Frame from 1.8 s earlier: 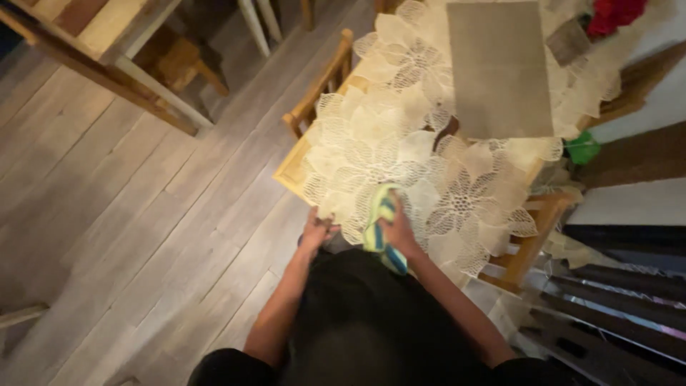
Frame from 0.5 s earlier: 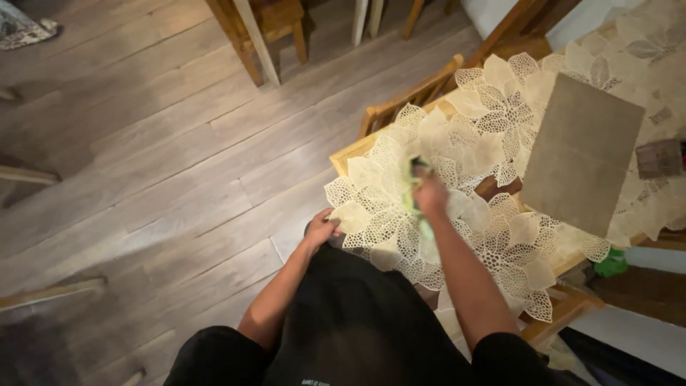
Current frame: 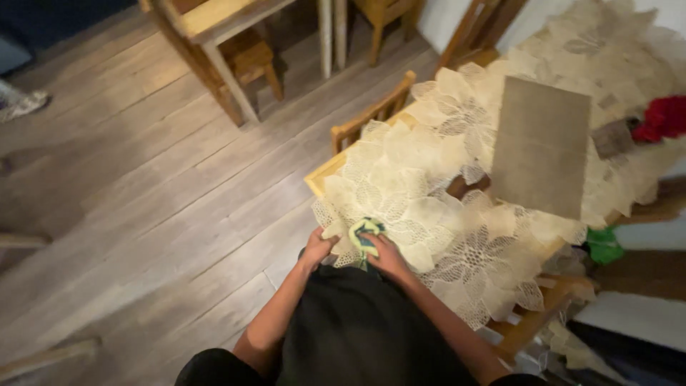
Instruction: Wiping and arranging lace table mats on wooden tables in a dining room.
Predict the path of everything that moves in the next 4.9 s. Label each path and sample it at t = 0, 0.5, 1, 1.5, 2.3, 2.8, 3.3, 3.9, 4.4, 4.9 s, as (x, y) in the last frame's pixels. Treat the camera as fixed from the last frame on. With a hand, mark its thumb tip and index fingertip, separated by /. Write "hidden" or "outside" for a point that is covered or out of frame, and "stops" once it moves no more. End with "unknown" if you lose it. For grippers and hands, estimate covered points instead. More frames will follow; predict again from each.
green and blue striped cloth: (366, 236) (427, 258) (490, 309) (437, 257) (421, 242) (450, 253) (382, 269) (431, 268) stops
cream flower-shaped lace mat: (384, 209) (451, 179) (437, 223) (415, 230) (397, 231) (399, 231) (400, 230) (398, 228) (406, 225) (530, 211)
left hand: (339, 235)/(339, 226) (413, 218)/(429, 203) (379, 241)/(387, 239) (375, 252)/(387, 235) (349, 267)/(364, 246) (347, 267)/(363, 245) (346, 266)/(360, 244) (336, 240)/(339, 232) (367, 237)/(367, 238) (458, 221)/(486, 219)
right hand: (368, 255)/(361, 233) (430, 251)/(442, 233) (503, 308)/(521, 302) (433, 252)/(447, 230) (416, 249)/(420, 228) (444, 256)/(448, 237) (379, 279)/(375, 257) (429, 264)/(436, 245) (429, 263)/(438, 246) (451, 255)/(451, 244)

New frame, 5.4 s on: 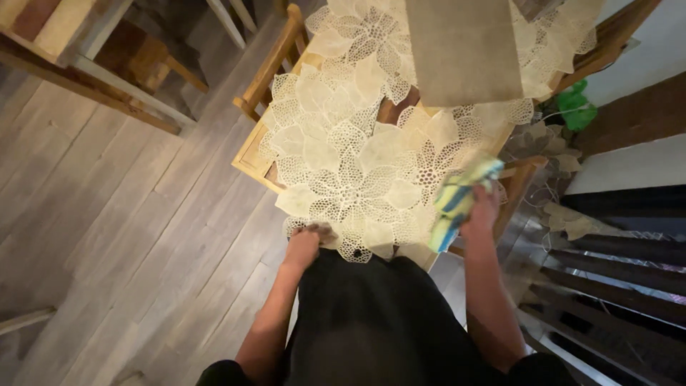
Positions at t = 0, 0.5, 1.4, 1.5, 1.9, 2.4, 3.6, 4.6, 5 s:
green and blue striped cloth: (459, 200) (321, 228) (452, 215) (456, 217) (458, 211) (455, 209) (414, 219) (491, 231) (420, 212)
cream flower-shaped lace mat: (349, 196) (354, 208) (358, 193) (372, 184) (433, 144) (373, 184) (355, 174) (421, 180) (418, 180)
left hand: (317, 242)/(332, 234) (322, 260)/(323, 257) (332, 233)/(345, 222) (342, 225)/(359, 216) (350, 171)/(378, 152) (319, 198)/(319, 192) (301, 172)/(304, 158) (370, 178)/(375, 178) (373, 208)/(373, 203)
right hand: (480, 187)/(487, 175) (323, 244)/(305, 228) (451, 214)/(459, 193) (454, 214)/(465, 193) (458, 206)/(466, 187) (454, 205)/(462, 187) (401, 204)/(413, 201) (484, 225)/(498, 223) (408, 212)/(417, 202)

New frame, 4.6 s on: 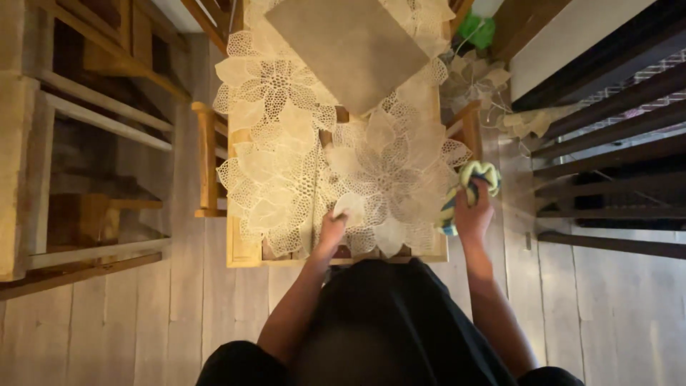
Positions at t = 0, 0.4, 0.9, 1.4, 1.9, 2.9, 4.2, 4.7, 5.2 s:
green and blue striped cloth: (469, 191) (405, 214) (380, 198) (328, 230) (342, 218) (361, 229) (406, 177) (392, 140) (400, 174)
cream flower-shaped lace mat: (388, 179) (385, 180) (387, 195) (384, 187) (384, 187) (384, 187) hidden hidden hidden
cream flower-shaped lace mat: (295, 180) (295, 180) (295, 180) (295, 180) (288, 188) (274, 207) (365, 185) (364, 189) (367, 191)
left hand: (347, 213)/(351, 210) (367, 234)/(364, 229) (354, 244)/(345, 251) (292, 232)/(278, 209) (278, 224)/(247, 210) (241, 231)/(243, 234) (328, 223)/(318, 214) (329, 225)/(315, 213) (333, 223)/(323, 219)
right hand: (461, 190)/(470, 181) (396, 220)/(397, 208) (381, 209)/(365, 194) (336, 248)/(324, 233) (343, 228)/(338, 209) (362, 233)/(347, 221) (404, 180)/(406, 158) (385, 159)/(379, 143) (395, 188)/(380, 191)

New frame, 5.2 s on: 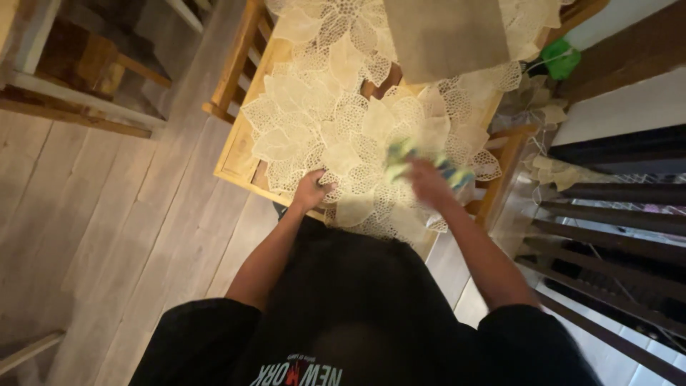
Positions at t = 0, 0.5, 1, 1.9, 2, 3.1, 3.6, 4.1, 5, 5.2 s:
green and blue striped cloth: (423, 168) (393, 189) (364, 179) (433, 149) (459, 156) (379, 153) (414, 157) (372, 127) (429, 141) (468, 140)
cream flower-shaped lace mat: (384, 169) (382, 165) (383, 166) (383, 128) (437, 42) (382, 166) (396, 161) (397, 163) (397, 158) (398, 164)
left hand: (336, 185)/(328, 176) (335, 184)/(330, 176) (323, 184)/(329, 171) (327, 135)/(339, 122) (344, 98)/(363, 90) (356, 117)/(351, 101) (370, 146)/(366, 121) (367, 177)/(365, 144) (377, 174)/(373, 136) (377, 174)/(374, 135)
right hand: (412, 179)/(396, 175) (390, 200)/(382, 191) (360, 201)/(349, 197) (435, 163)/(435, 134) (458, 165)/(468, 138) (362, 181)/(359, 145) (399, 168)/(416, 140) (372, 155)/(364, 128) (430, 168)/(423, 152) (450, 167)/(451, 146)

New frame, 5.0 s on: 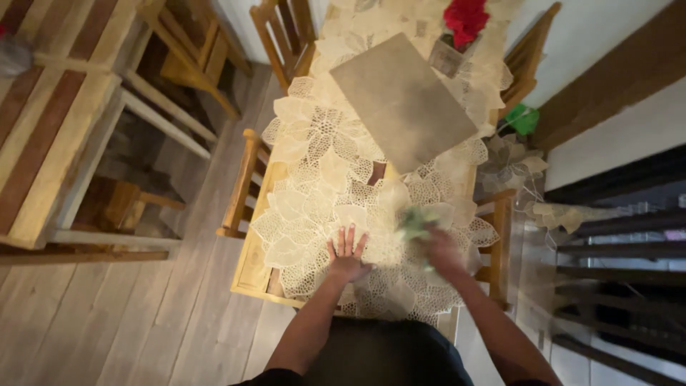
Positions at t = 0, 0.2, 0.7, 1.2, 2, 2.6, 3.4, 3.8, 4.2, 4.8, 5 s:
green and blue striped cloth: (416, 227) (452, 220) (385, 256) (402, 266) (408, 275) (408, 284) (400, 289) (410, 302) (347, 316) (275, 286) (233, 285)
cream flower-shaped lace mat: (391, 249) (394, 254) (392, 252) (403, 253) (414, 253) (429, 250) (409, 253) (414, 265) (378, 275) (404, 256) (404, 256)
stack of cream lace mats: (305, 227) (305, 227) (305, 227) (305, 227) (309, 247) (328, 260) (329, 261) (298, 324) (250, 356) (118, 335) (91, 346)
left hand: (376, 268)/(364, 232) (376, 268)/(365, 232) (374, 288)/(364, 237) (299, 247)/(261, 234) (292, 245)/(280, 242) (305, 270)/(269, 279) (321, 277)/(317, 266) (293, 346)/(287, 335) outside/(241, 379) (150, 370)/(146, 354) (139, 375)/(131, 366)
right hand: (424, 252)/(413, 238) (444, 247)/(438, 227) (398, 283)/(386, 271) (396, 292)/(389, 268) (391, 297)/(396, 276) (411, 298)/(401, 284) (402, 298)/(391, 286) (412, 312)/(400, 301) (352, 322)/(337, 314) (281, 289)/(265, 275) (243, 288)/(224, 278)

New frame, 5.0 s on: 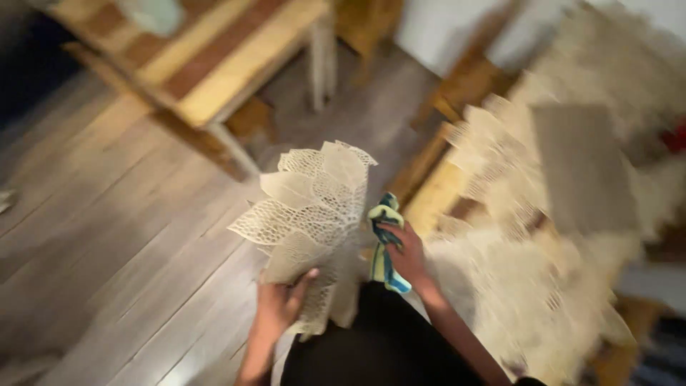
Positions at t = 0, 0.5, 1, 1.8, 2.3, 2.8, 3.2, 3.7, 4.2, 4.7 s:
green and blue striped cloth: (385, 238) (308, 215) (302, 82) (393, 91) (418, 123) (453, 152) (463, 163) (468, 174) (473, 155) (440, 172)
stack of cream lace mats: (316, 225) (228, 189) (232, 21) outside hidden hidden hidden hidden hidden hidden
left hand: (314, 271)/(310, 258) (244, 220)/(242, 211) (237, 55)/(228, 42) (363, 49)/(372, 41) (457, 53)/(463, 48) (458, 137)/(466, 133) (484, 126)/(508, 110) (483, 128)/(507, 123) (495, 98)/(514, 95) (461, 113)/(476, 115)
right hand: (391, 246)/(381, 226) (301, 208)/(292, 192) (299, 86)/(297, 68) (399, 91)/(426, 84) (427, 126)/(432, 113) (455, 156)/(461, 149) (469, 160)/(490, 153) (470, 161)/(496, 164) (475, 141)/(502, 141) (444, 157)/(467, 159)

